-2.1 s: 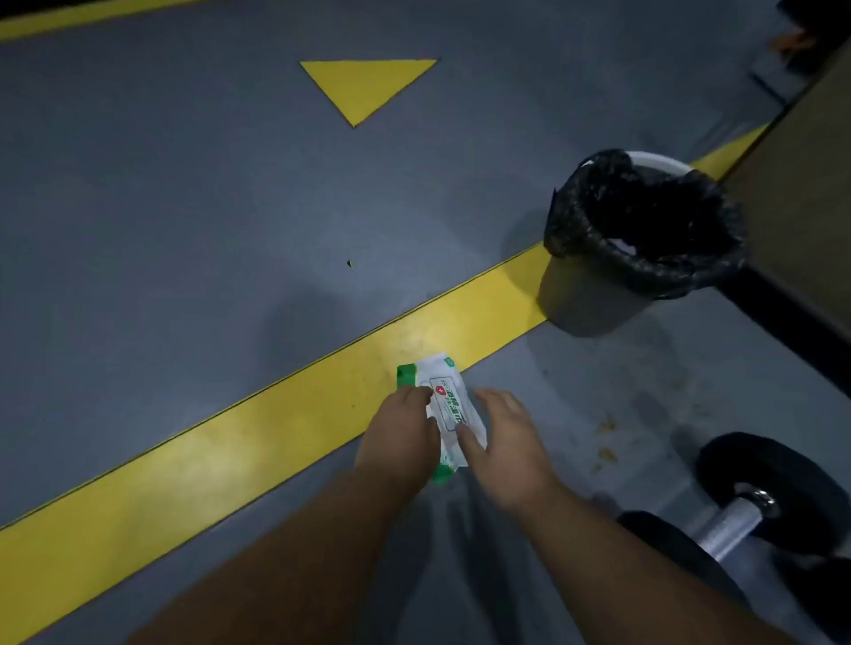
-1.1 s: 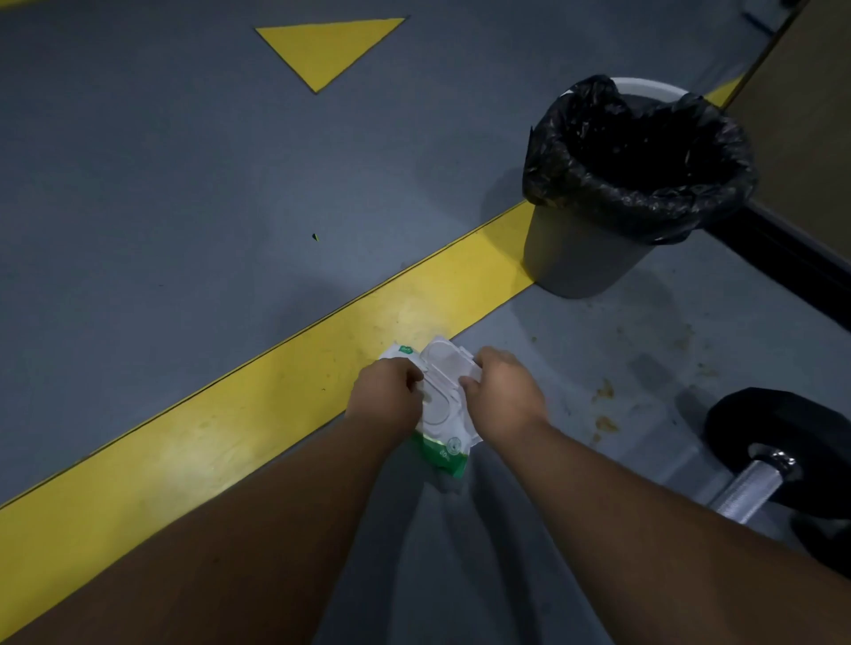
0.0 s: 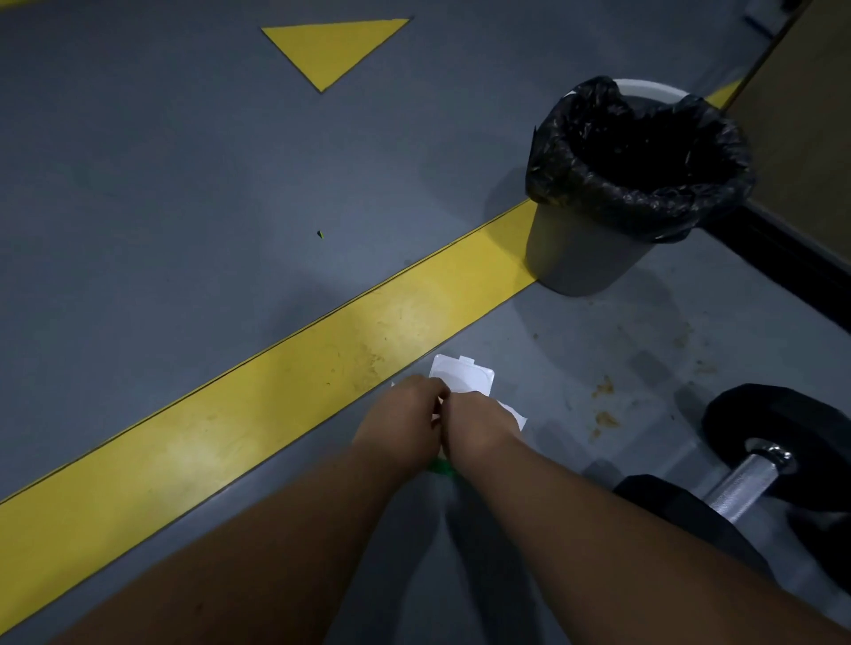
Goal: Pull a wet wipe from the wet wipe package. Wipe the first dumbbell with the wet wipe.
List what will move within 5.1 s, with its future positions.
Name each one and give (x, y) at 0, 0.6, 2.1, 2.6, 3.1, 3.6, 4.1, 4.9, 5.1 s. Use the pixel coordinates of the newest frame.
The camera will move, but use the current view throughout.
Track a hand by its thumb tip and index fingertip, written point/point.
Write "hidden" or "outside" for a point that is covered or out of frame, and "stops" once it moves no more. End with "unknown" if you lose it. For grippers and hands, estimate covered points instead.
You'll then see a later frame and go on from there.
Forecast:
green and white wet wipe package: (452, 419) (442, 418) (471, 464) (450, 457) (473, 465) stops
white wet wipe: hidden hidden (484, 426) (489, 431) (563, 424) hidden hidden hidden hidden
left hand: (438, 415)/(445, 403) (443, 401)/(450, 373) (453, 486)/(462, 428) (456, 501)/(475, 447) (515, 466)/(501, 388) unknown
right hand: (452, 411)/(452, 414) (449, 422)/(453, 425) (509, 387)/(511, 398) (529, 427)/(528, 432) (625, 396)/(619, 404) unknown

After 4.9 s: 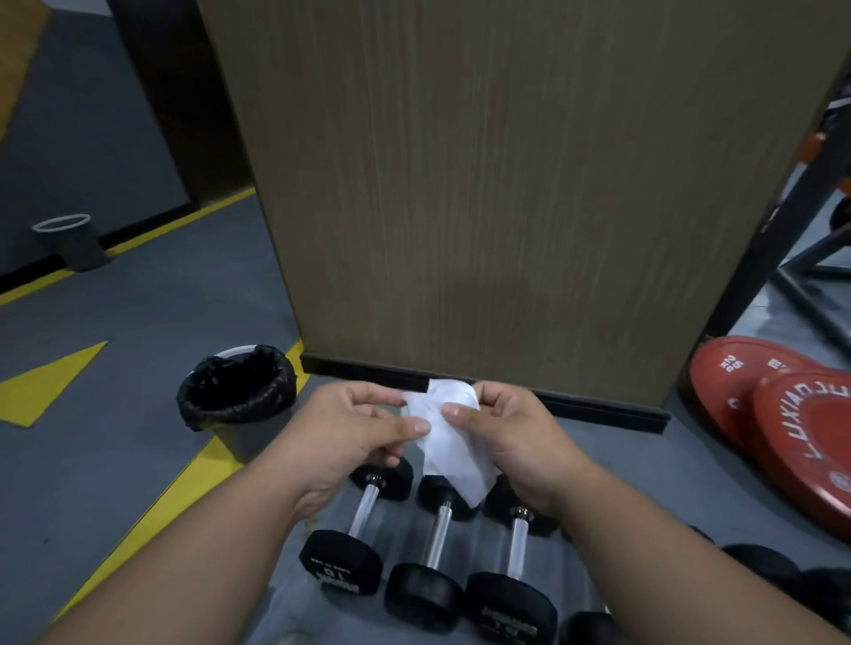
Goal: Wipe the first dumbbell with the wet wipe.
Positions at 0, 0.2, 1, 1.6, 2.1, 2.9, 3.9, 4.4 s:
white wet wipe: (449, 436) (438, 424) (441, 448) (405, 430) (398, 476) (357, 494) (361, 492) (352, 528)
left hand: (430, 429)/(410, 408) (416, 382)/(403, 389) (438, 437)/(440, 431) (394, 474)/(405, 449) (334, 522)/(350, 489) (365, 551)/(332, 512) (361, 569)/(339, 525) (361, 564)/(341, 516)
right hand: (446, 406)/(443, 414) (446, 405)/(437, 417) (456, 446)/(452, 456) (391, 430)/(386, 439) (401, 470)/(401, 481) (378, 511)/(357, 502) (383, 513)/(353, 490) (366, 522)/(350, 521)

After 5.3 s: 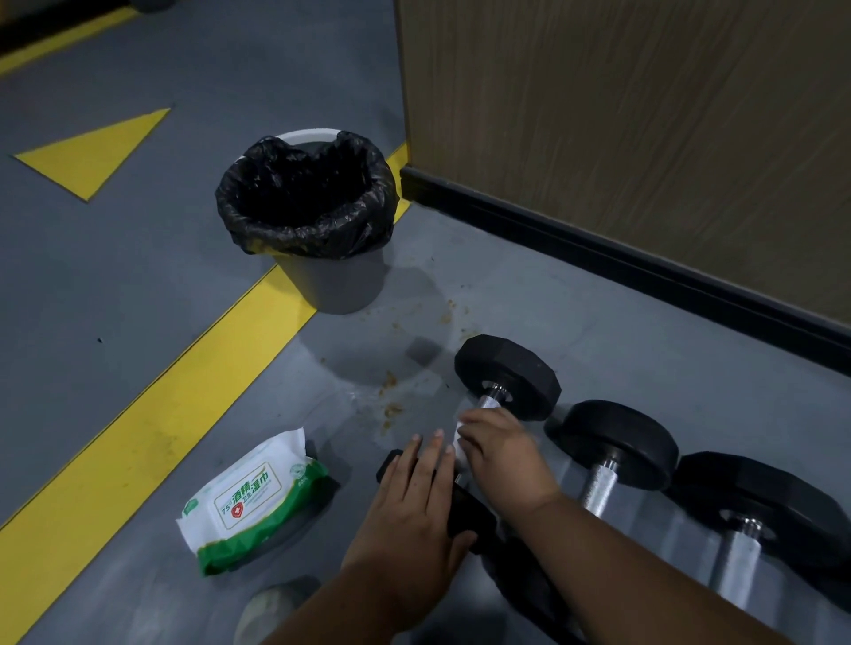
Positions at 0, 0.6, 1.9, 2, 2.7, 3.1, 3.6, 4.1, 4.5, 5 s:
white wet wipe: (460, 444) (473, 421) (475, 415) (477, 413) (459, 440) (459, 438) (457, 439) (452, 437) (450, 442) (425, 442)
black dumbbell with chrome handle: (468, 446) (466, 445) (467, 441) (468, 441) (471, 434) (472, 433) (471, 433) (469, 433) (468, 432) (445, 415)
left hand: (468, 536)/(444, 454) (469, 537)/(447, 449) (469, 542)/(445, 455) (471, 544)/(446, 455) (469, 542)/(447, 452) (467, 535)/(451, 448) (461, 532)/(447, 448) (455, 518)/(442, 437) (453, 518)/(436, 435) (405, 478)/(386, 408)
right hand: (467, 443)/(460, 446) (480, 414)/(485, 415) (479, 419)/(471, 423) (483, 420)/(475, 418) (455, 463)/(449, 465) (459, 464)/(449, 463) (456, 457)/(447, 455) (452, 449)/(450, 456) (445, 455)/(440, 459) (429, 446)/(422, 448)

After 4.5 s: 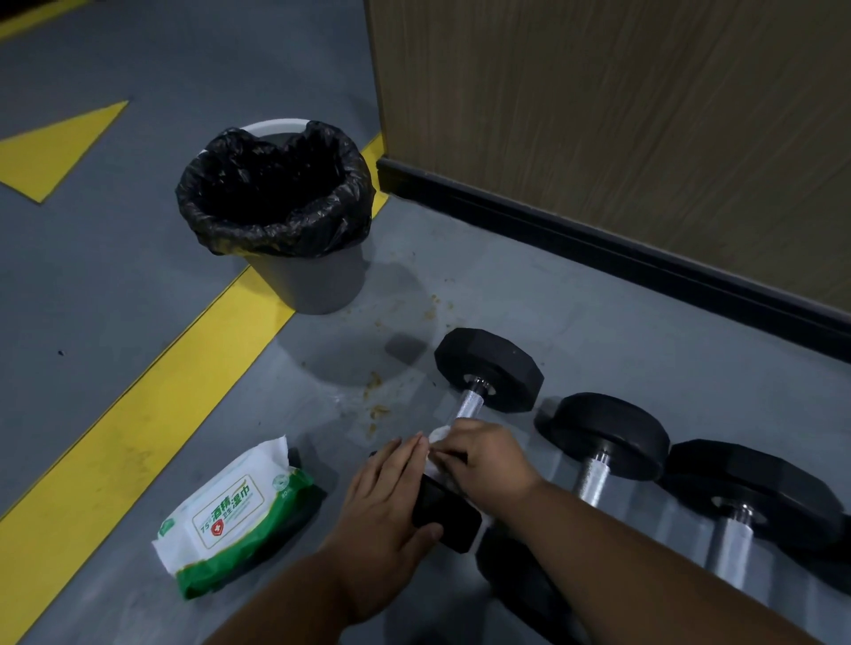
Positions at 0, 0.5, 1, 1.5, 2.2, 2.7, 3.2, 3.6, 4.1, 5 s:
white wet wipe: (437, 443) (412, 444) (415, 443) (414, 444) (436, 396) (433, 401) (414, 439) (433, 403) (430, 408) (423, 400)
black dumbbell with chrome handle: (456, 432) (432, 416) (434, 416) (434, 416) (427, 427) (426, 429) (432, 414) (425, 428) (423, 430) (420, 423)
left hand: (443, 525)/(423, 438) (391, 486)/(369, 412) (418, 486)/(390, 412) (437, 505)/(393, 437) (434, 503)/(388, 412) (434, 502)/(390, 412) (433, 502)/(392, 413) (432, 502)/(390, 412) (430, 501)/(393, 415) (416, 493)/(391, 425)
right hand: (433, 457)/(428, 461) (416, 448)/(409, 450) (411, 448)/(404, 447) (414, 442)/(407, 439) (443, 391)/(438, 386) (430, 409)/(424, 404) (416, 429)/(408, 425) (435, 405)/(430, 399) (426, 418)/(418, 413) (430, 391)/(424, 385)

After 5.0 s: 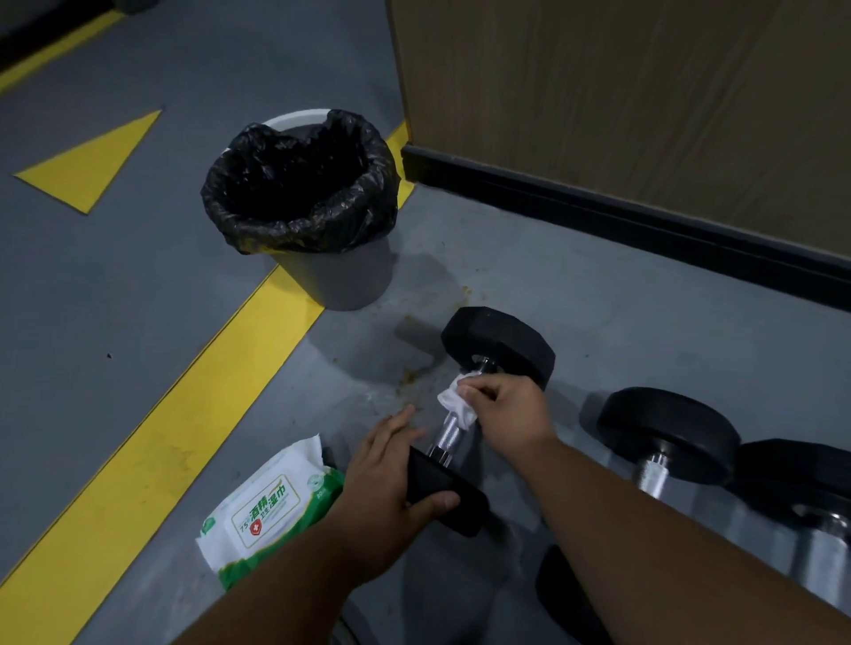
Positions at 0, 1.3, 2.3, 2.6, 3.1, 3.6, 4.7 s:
white wet wipe: (459, 398) (431, 417) (442, 384) (427, 425) (426, 421) (427, 420) (420, 423)
black dumbbell with chrome handle: (456, 423) (444, 405) (435, 410) (440, 402) (441, 395) stops
left hand: (455, 500)/(426, 425) (421, 467)/(392, 407) (433, 477)/(366, 394) (446, 468)/(403, 385) (453, 480)/(405, 389) (454, 476)/(409, 390) (450, 479)/(417, 397)
right hand: (466, 389)/(459, 383) (443, 397)/(436, 394) (448, 378)/(441, 373) (421, 426)/(413, 420) (422, 415)/(416, 410) (421, 425)/(412, 421) (420, 422)/(411, 418)

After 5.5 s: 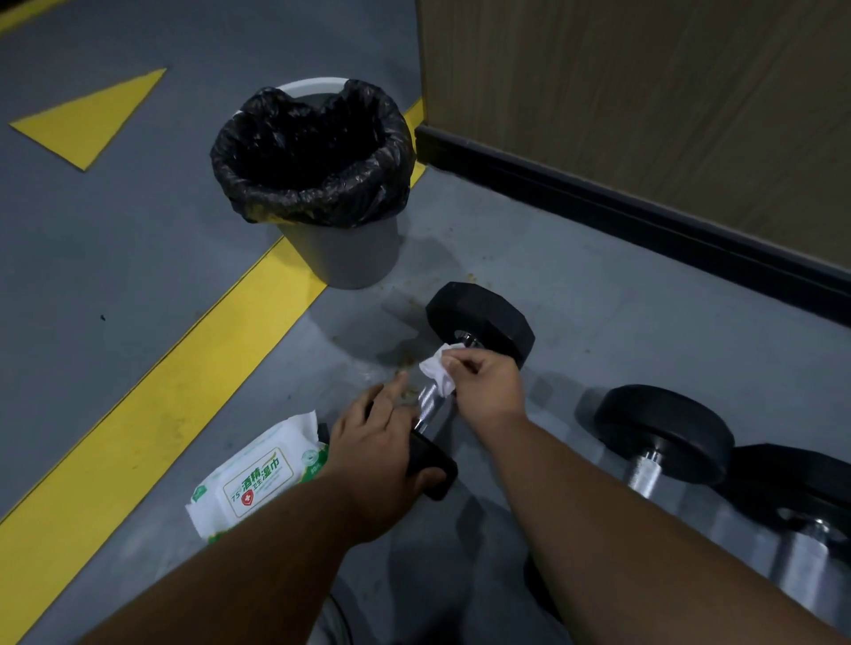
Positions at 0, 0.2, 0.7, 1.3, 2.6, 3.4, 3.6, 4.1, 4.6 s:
white wet wipe: (440, 367) (417, 405) (411, 407) (403, 392) (397, 390) (421, 357) (398, 392) (412, 359) (420, 353)
black dumbbell with chrome handle: (436, 392) (439, 381) (434, 376) (424, 373) (417, 367) (414, 377) stops
left hand: (445, 468)/(421, 397) (439, 463)/(418, 395) (428, 459)/(408, 402) (410, 450)/(391, 402) (409, 441)/(401, 379) (407, 444)/(398, 404) (407, 448)/(396, 411) (411, 449)/(398, 413) (404, 438)/(397, 404)
right hand: (441, 371)/(432, 367) (416, 400)/(407, 395) (406, 406)/(400, 401) (411, 375)/(405, 372) (398, 387)/(391, 384) (418, 366)/(412, 360) (401, 384)/(396, 377) (418, 351)/(412, 348) (422, 348)/(417, 344)

